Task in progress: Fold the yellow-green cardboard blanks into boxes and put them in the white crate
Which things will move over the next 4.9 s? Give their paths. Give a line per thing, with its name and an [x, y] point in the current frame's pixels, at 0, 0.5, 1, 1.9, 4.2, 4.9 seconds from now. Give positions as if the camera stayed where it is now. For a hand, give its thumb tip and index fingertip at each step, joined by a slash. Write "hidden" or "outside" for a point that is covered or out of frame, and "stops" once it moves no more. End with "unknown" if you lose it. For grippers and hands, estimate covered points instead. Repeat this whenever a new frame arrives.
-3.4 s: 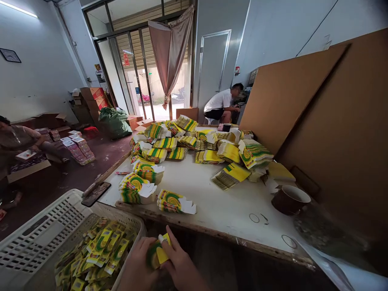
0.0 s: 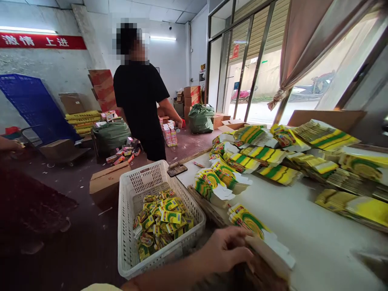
yellow-green cardboard box: [268, 260] [252, 267] [249, 274] [238, 270] hidden hidden
yellow-green cardboard box: [255, 226] [255, 226] [255, 226] [255, 226] hidden [268, 220]
left hand: [257, 257]/[256, 242] outside/[245, 255] outside/[247, 261] outside/[236, 260] unknown

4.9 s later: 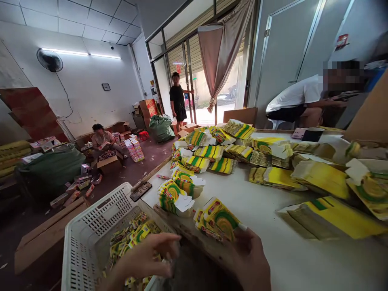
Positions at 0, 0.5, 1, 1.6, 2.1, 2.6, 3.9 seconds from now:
yellow-green cardboard box: [223, 220] [173, 254] [193, 249] [187, 252] [198, 269] outside [176, 259]
left hand: [169, 269]/[177, 238] [174, 238]/[183, 242] unknown
right hand: [224, 236]/[236, 230] [186, 281]/[187, 266] [198, 272]/[196, 258] [203, 271]/[199, 274] [202, 287]/[194, 286] [207, 272]/[201, 252] [199, 276]/[202, 247]

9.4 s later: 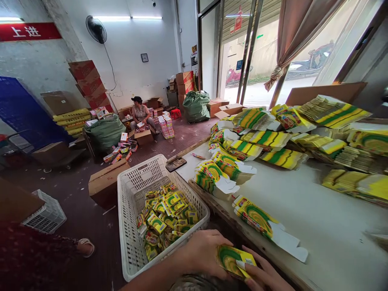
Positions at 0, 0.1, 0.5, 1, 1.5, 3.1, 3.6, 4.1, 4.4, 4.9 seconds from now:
yellow-green cardboard box: [266, 224] [266, 224] [263, 215] [260, 212] [219, 232] [223, 226] [233, 229] [224, 226] [228, 226] [226, 242]
left hand: [237, 285]/[235, 250] [238, 285]/[238, 251] [182, 213]/[176, 194] [230, 253]/[232, 239] [224, 224]/[227, 221] unknown

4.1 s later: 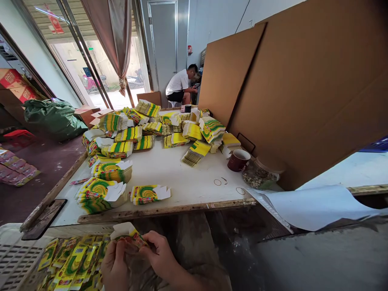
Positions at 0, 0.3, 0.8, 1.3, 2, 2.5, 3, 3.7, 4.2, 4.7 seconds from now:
yellow-green cardboard box: [129, 237] [131, 233] [133, 250] [145, 252] [142, 245] [133, 249] [101, 245] hidden hidden hidden
yellow-green cardboard box: [150, 193] [150, 193] [150, 193] [150, 193] [150, 193] [150, 193] [149, 193] [116, 244] [126, 236] [136, 244]
left hand: [126, 239]/[126, 244] [128, 240]/[127, 242] [108, 262]/[104, 229] [146, 261]/[137, 235] [148, 255]/[134, 239] [133, 258]/[131, 240] [107, 258]/[89, 244] [106, 242]/[120, 221] [118, 239]/[127, 232] [137, 268]/[129, 233]
right hand: [140, 249]/[136, 249] [144, 242]/[147, 246] [144, 241]/[136, 251] [142, 243]/[136, 236] [148, 242]/[139, 222] [141, 257]/[137, 251] [144, 217]/[145, 196] [128, 261]/[135, 239] [131, 251]/[138, 242] [140, 249]/[135, 257]

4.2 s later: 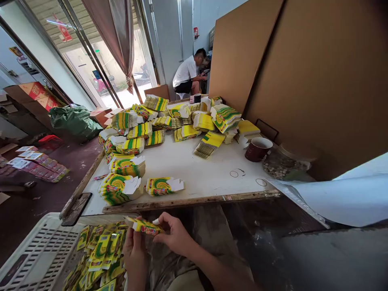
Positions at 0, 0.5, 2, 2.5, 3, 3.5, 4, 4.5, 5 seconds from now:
yellow-green cardboard box: [144, 226] [154, 233] [152, 242] hidden hidden hidden hidden hidden hidden
yellow-green cardboard box: [164, 185] [164, 185] [164, 185] [159, 187] [130, 237] [142, 226] [155, 233] [164, 239] [157, 232]
left hand: [137, 229]/[145, 223] [157, 255]/[147, 224] [149, 250]/[146, 233] [128, 251]/[124, 240] unknown
right hand: [150, 240]/[156, 232] [158, 238]/[154, 246] [157, 257]/[151, 233] [167, 193]/[163, 189] [148, 257]/[147, 230] [152, 242]/[147, 228] [162, 228]/[157, 234] [157, 239]/[151, 235] [164, 233]/[152, 220]

